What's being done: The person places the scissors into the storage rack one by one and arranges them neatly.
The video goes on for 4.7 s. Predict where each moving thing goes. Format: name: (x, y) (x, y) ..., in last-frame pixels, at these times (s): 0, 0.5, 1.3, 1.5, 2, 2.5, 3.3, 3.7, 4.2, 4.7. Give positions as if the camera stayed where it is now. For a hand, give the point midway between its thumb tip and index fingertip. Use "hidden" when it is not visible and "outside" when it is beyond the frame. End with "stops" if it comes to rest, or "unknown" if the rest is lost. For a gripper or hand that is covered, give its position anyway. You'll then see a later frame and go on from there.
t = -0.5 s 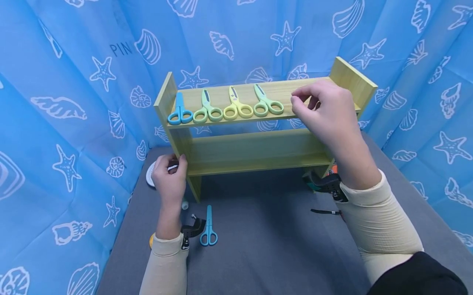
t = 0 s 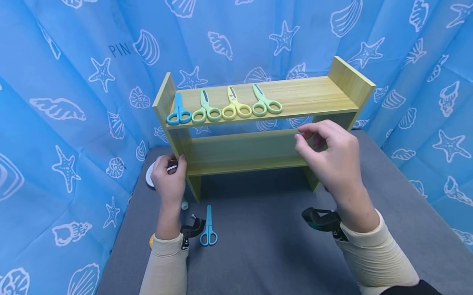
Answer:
turquoise scissors with blade cover: (209, 229) (209, 229) (209, 229) (209, 229) (213, 228) (238, 230) (295, 215) (330, 194) (334, 113) (295, 96)
right hand: (304, 133) (293, 173) (231, 227) (223, 232) (228, 237) (254, 238) (310, 224) (349, 202) (354, 124) (314, 98)

